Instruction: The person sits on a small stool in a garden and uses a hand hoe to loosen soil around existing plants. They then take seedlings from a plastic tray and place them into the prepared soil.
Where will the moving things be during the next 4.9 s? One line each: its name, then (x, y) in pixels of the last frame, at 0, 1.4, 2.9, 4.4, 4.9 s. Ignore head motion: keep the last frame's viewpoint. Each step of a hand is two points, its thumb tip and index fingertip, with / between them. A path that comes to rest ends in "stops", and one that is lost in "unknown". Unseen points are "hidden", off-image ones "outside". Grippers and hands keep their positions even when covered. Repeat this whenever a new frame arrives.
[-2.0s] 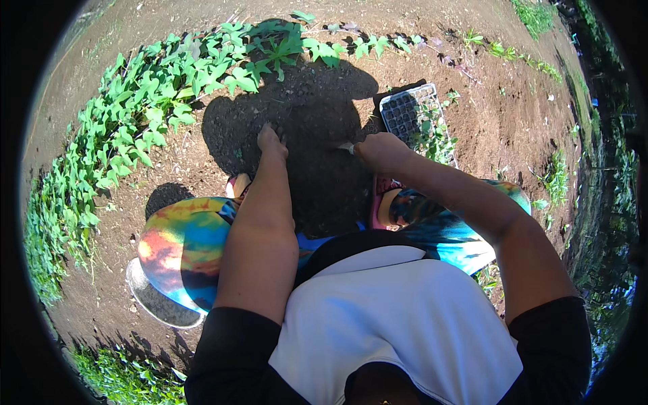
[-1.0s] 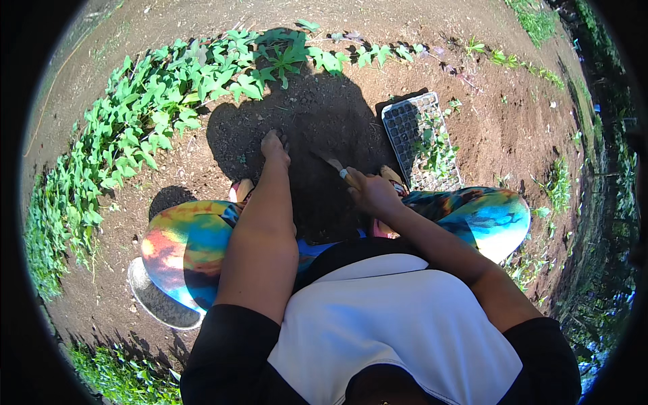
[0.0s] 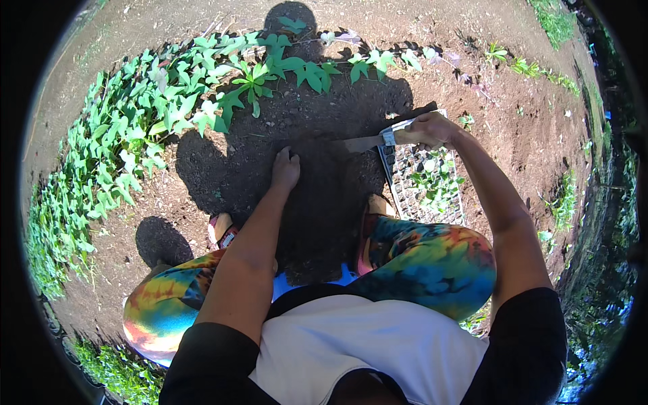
wooden-handled digging knife: (387, 138) (316, 146) (270, 121) (279, 131) (253, 147)
left hand: (294, 154)/(287, 147) (271, 177)/(267, 170) unknown
right hand: (409, 131)/(406, 128) (311, 126)/(323, 110) (244, 88)/(260, 74) (267, 90)/(278, 74) (235, 158)/(238, 136)

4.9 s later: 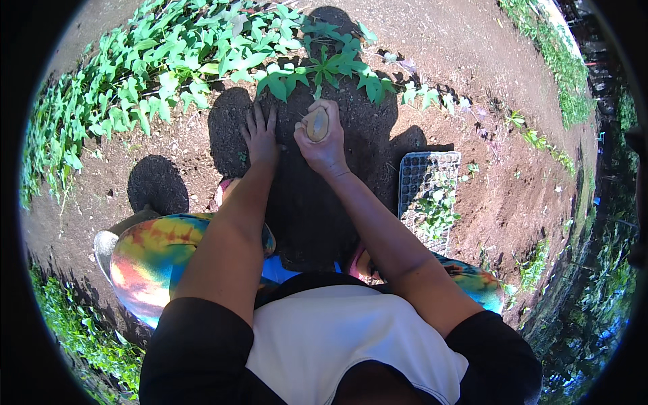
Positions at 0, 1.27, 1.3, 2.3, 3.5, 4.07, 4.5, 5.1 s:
wooden-handled digging knife: (317, 125) (297, 204) (302, 210) (341, 217) (396, 188) (406, 144) (395, 179) (401, 142)
right hand: (294, 127)/(308, 109) (295, 223)/(280, 202) (300, 227)/(285, 208) (351, 249)/(341, 241) (429, 182)/(426, 181) (411, 127)/(435, 121) (424, 165)/(422, 170) (381, 130)/(388, 131)

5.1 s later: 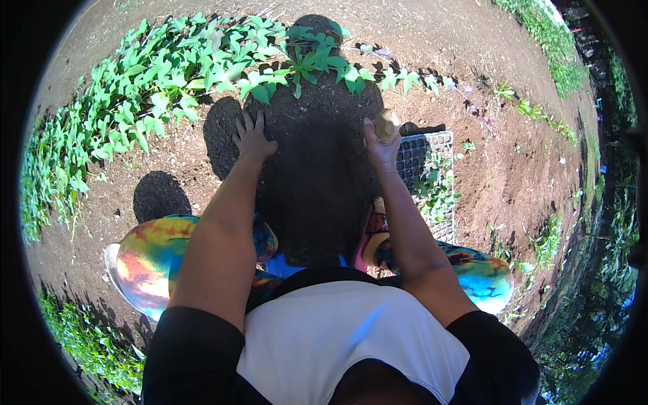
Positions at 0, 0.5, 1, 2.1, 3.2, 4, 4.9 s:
wooden-handled digging knife: (384, 126) (383, 123) (392, 112) (405, 138) (381, 182) (393, 134) (371, 124)
right hand: (362, 116)/(370, 117) (374, 111)/(386, 101) (377, 117)/(378, 121) (420, 123)/(423, 125) (393, 190)/(392, 186) (417, 143)/(413, 134) (393, 133)/(380, 116)

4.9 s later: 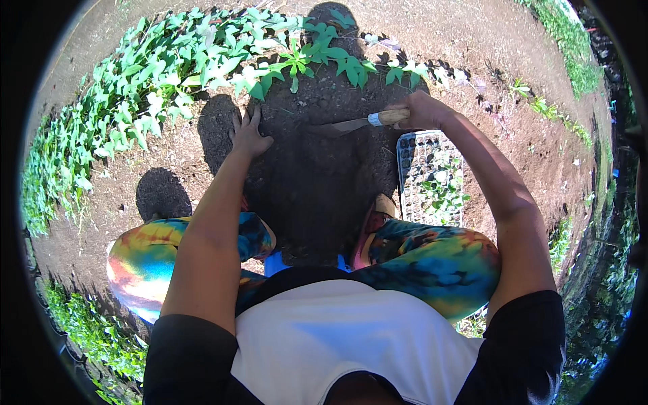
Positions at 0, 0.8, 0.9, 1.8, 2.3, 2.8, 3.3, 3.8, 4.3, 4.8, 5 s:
wooden-handled digging knife: (373, 119) (406, 156) (407, 159) (392, 217) (388, 143) (398, 168) (376, 182) (358, 180) (353, 142) (397, 177) (385, 184)
left hand: (270, 141)/(256, 106) (339, 164)/(323, 133) (339, 167)/(325, 135) (303, 216)/(311, 198) (305, 157)/(308, 152) (299, 154)/(301, 148) (289, 151)/(294, 144) (285, 146)/(291, 141) (282, 143)/(283, 140) (296, 128)/(297, 127) (285, 131)/(286, 130)
right hand: (396, 130)/(382, 111) (428, 166)/(420, 155) (427, 172)/(420, 156) (434, 232)/(411, 216) (401, 160)/(401, 145) (423, 188)/(414, 162) (394, 197)/(390, 187) (374, 190)/(366, 185) (372, 153)/(375, 143) (420, 186)/(420, 172) (407, 187)/(403, 178)

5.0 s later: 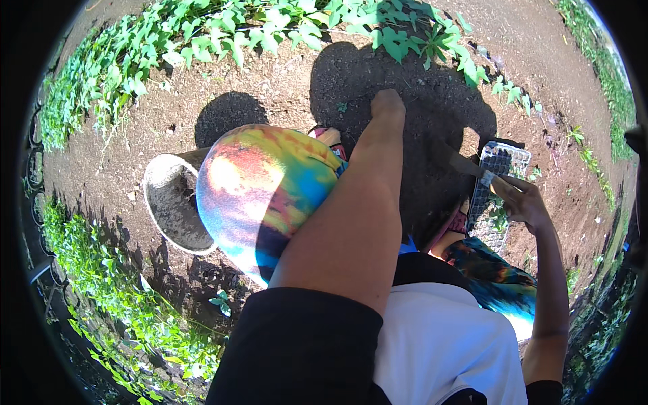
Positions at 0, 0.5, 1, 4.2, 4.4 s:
wooden-handled digging knife: (485, 177) (482, 182) (449, 168) (466, 184) (480, 174)
left hand: (392, 102)/(390, 101) (384, 110)/(381, 103) (382, 112)/(380, 104) (389, 114)/(388, 109) (389, 113)/(389, 108)
right hand: (505, 185)/(499, 177) (498, 195)/(491, 193) (462, 182)/(453, 177) (477, 198)/(473, 183) (495, 195)/(493, 178)

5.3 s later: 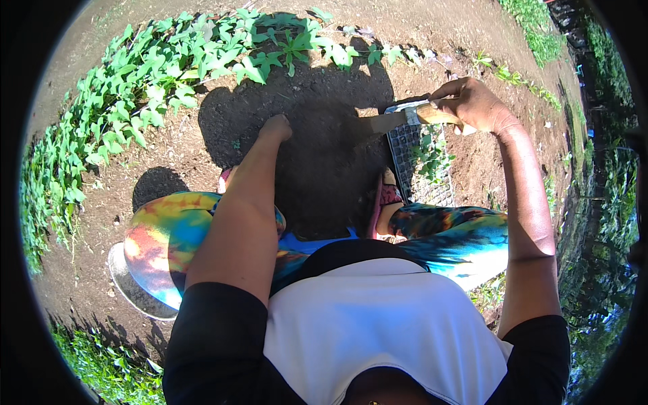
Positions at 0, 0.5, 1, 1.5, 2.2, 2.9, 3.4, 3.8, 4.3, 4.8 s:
wooden-handled digging knife: (410, 115) (384, 152) (368, 104) (383, 111) (382, 122) (354, 95) (360, 105) (370, 123) (349, 124) (363, 121)
left hand: (287, 127)/(285, 124) (287, 129)/(287, 124) (281, 124)/(279, 122) (267, 123)/(261, 118) stops
right hand: (436, 108)/(432, 102) (407, 145)/(404, 150) (389, 103)/(398, 93) (406, 112)/(405, 100) (404, 122)/(405, 115) (371, 95)/(378, 92) (382, 105)/(380, 97) (390, 129)/(386, 117) (370, 132)/(369, 123) (376, 118)/(374, 120)

